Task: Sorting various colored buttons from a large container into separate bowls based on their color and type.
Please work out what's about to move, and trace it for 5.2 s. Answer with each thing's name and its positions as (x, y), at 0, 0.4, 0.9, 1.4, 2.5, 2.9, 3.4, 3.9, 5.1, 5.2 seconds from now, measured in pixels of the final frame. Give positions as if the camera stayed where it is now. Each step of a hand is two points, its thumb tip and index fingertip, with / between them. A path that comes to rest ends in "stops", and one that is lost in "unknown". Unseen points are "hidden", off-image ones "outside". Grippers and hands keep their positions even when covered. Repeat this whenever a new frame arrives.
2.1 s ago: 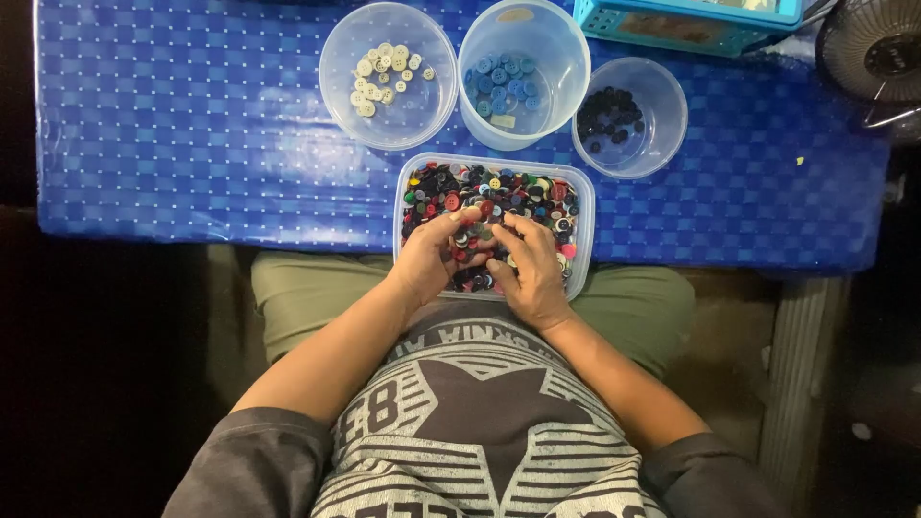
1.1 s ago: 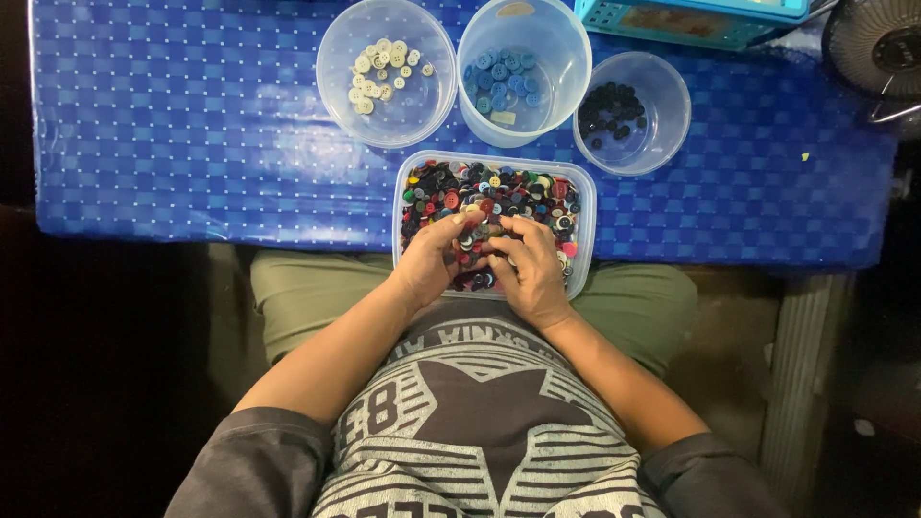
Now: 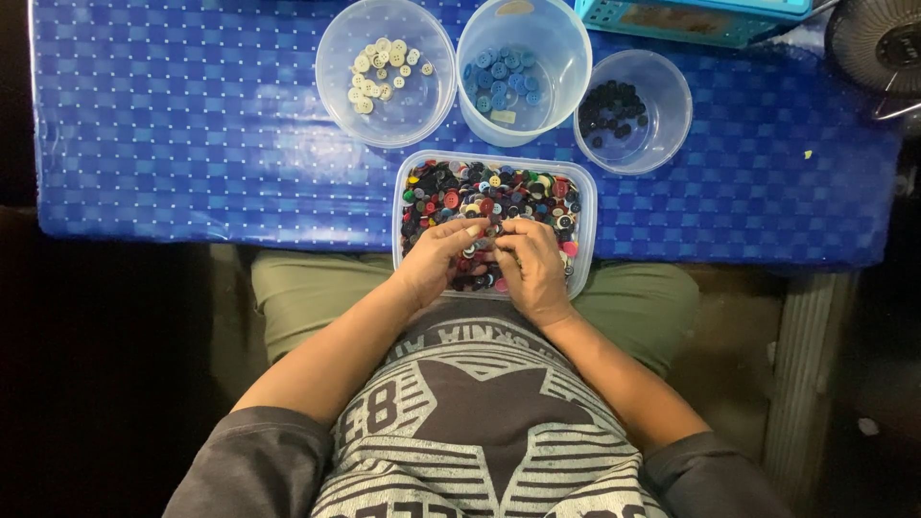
left hand: (477, 230)/(487, 223) (476, 230)/(485, 222) (469, 227)/(481, 218) (466, 228)/(480, 217) (465, 225)/(477, 217) (468, 228)/(474, 214) (467, 228)/(473, 214) (471, 239)/(478, 219) (450, 212)/(491, 225) (467, 209)/(504, 224)
right hand: (497, 248)/(499, 244) (500, 245)/(502, 247) (508, 244)/(507, 245) (509, 244)/(512, 239) (511, 247)/(514, 235) (513, 244)/(518, 233) (513, 245)/(531, 240) (517, 243)/(518, 231) (483, 267)/(481, 240) (470, 276)/(468, 245)

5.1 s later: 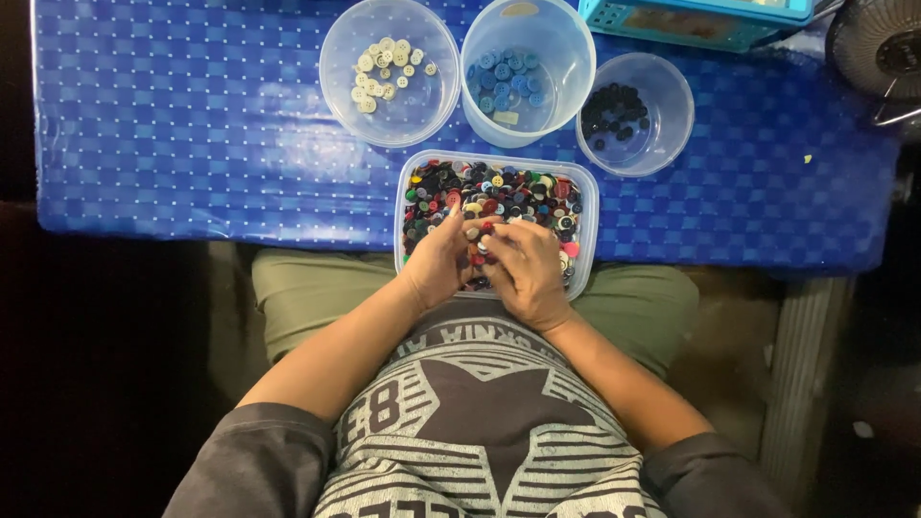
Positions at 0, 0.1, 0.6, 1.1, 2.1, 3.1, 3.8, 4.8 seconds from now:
handful of mixed buttons: (475, 250) (476, 251) (480, 252) (476, 259) (474, 270) stops
left hand: (452, 210)/(492, 224) (468, 207)/(505, 223) (460, 216)/(495, 220) (481, 248)/(491, 226) (494, 246)/(493, 246) (490, 243)/(490, 246) stops
right hand: (484, 265)/(482, 238) (471, 274)/(469, 243) (488, 255)/(494, 249) (508, 242)/(513, 246) (486, 256)/(494, 247) (508, 246)/(516, 253) stops

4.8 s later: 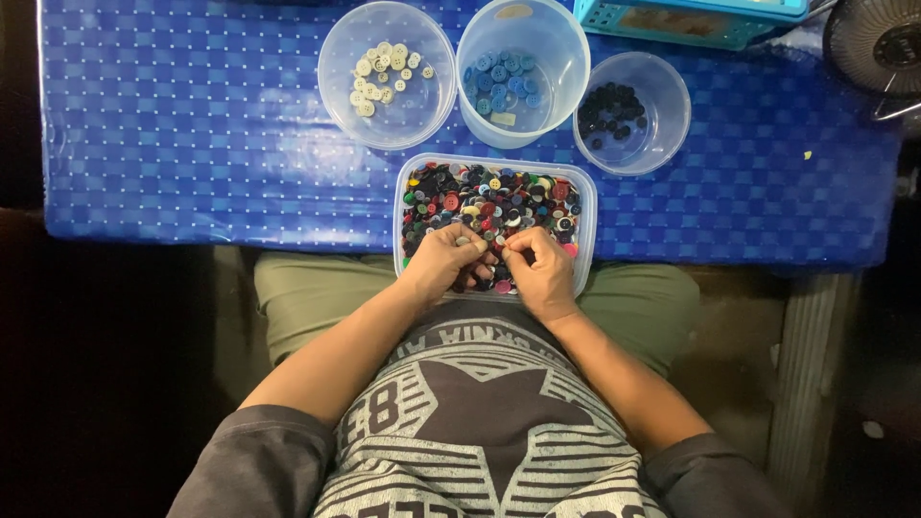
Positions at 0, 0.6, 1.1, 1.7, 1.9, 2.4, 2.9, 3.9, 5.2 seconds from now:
handful of mixed buttons: (473, 269) (472, 268) (471, 268) (471, 267) (472, 267) (471, 267) (466, 265) (468, 265) (445, 247)
orange button: (505, 246) (507, 245) (507, 244) (509, 240) (509, 240) (511, 239) (510, 242) (604, 105) (604, 105)
left hand: (486, 245)/(484, 246) (485, 243)/(483, 245) (484, 243)/(483, 246) (482, 242)/(482, 245) (482, 242)/(482, 244) (483, 241)/(483, 244) (479, 238)/(478, 244) (485, 235)/(485, 240) (458, 217)/(459, 224)
right hand: (508, 250)/(513, 254) (508, 248)/(515, 252) (508, 249)/(516, 251) (513, 246)/(517, 244) (512, 246)/(517, 246) (513, 245)/(518, 244) (512, 247)/(517, 249) (586, 195)/(594, 175) (590, 117)/(602, 108)

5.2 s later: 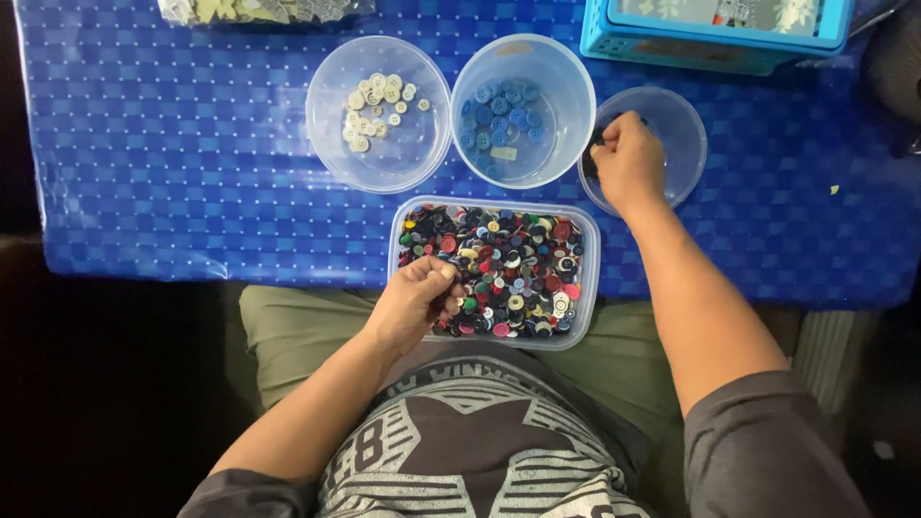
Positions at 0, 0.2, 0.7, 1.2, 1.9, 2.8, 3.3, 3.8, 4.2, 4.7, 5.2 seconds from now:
handful of mixed buttons: (439, 301) (438, 300) (448, 284) (460, 291) (461, 295) (464, 290) (466, 295) (456, 299) (459, 291) (464, 292) (456, 294)
black button: hidden hidden hidden hidden (513, 271) (506, 281) (502, 286) hidden hidden hidden hidden
left hand: (453, 269)/(454, 275) (449, 268)/(450, 274) (412, 252)/(460, 253) (423, 258)/(474, 261) (424, 260)/(475, 265) (430, 255)/(476, 260) (432, 259)/(479, 267) (426, 261)/(477, 272) (422, 256)/(473, 261) (437, 260)/(474, 265) (439, 267)/(469, 266)
right hand: (597, 150)/(610, 141) (619, 147)/(623, 147) (533, 262)/(528, 267) (477, 292)/(476, 284) (518, 272)/(513, 273) (466, 310)/(471, 304) (504, 284)/(498, 288) (630, 206)/(642, 192) (475, 302)/(470, 298) (476, 306)/(475, 304) (513, 287)/(504, 281)

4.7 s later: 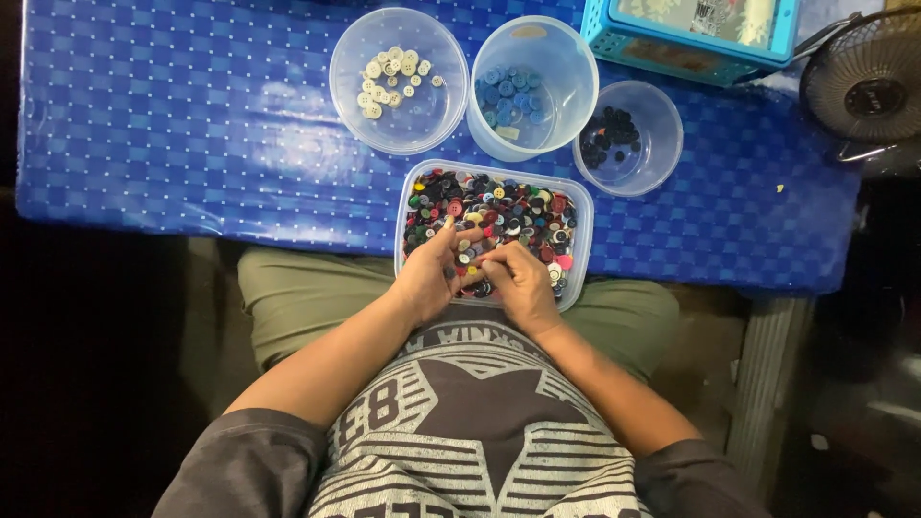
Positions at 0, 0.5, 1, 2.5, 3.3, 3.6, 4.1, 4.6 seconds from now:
cream button: hidden hidden hidden (454, 242) (486, 243) (499, 244) (499, 216) (503, 252)
left hand: (444, 221)/(475, 233) (448, 225)/(472, 232) (453, 228)/(473, 232) (455, 244)/(469, 232) (465, 239)/(479, 240) (467, 280)/(475, 241) (463, 248)/(467, 246) (463, 249)/(463, 239)
right hand: (483, 260)/(481, 260) (514, 250)/(506, 245) (509, 251)/(511, 248) (566, 221)/(563, 212) (468, 249)/(471, 246) (500, 243)/(507, 244) (499, 216)/(505, 213) (503, 251)/(507, 247)

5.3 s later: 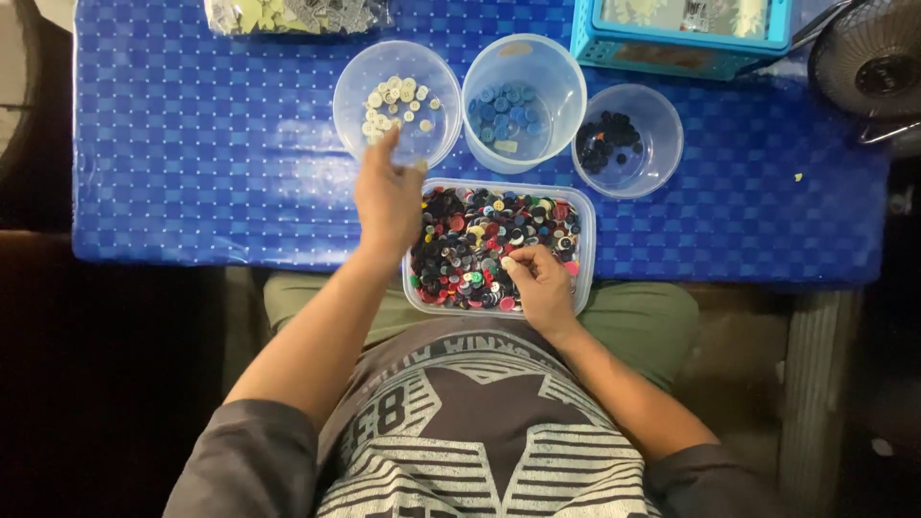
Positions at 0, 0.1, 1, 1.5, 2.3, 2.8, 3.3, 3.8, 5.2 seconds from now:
black button: hidden hidden hidden hidden hidden hidden hidden (533, 269) (621, 175)
left hand: (421, 168)/(395, 134) (466, 217)/(461, 202) (450, 222)/(447, 206) (450, 273)/(451, 257) (474, 284)/(475, 263) (457, 257)/(464, 248) (475, 277)/(476, 251) (462, 265)/(466, 259) (471, 270)/(469, 263)
right hand: (508, 263)/(512, 258) (505, 261)/(510, 258) (541, 256)/(536, 251) (530, 278)/(532, 271) (531, 279)/(535, 271) (534, 277)/(534, 270) (505, 281)/(511, 272) (532, 269)/(532, 264) (627, 183)/(634, 172)

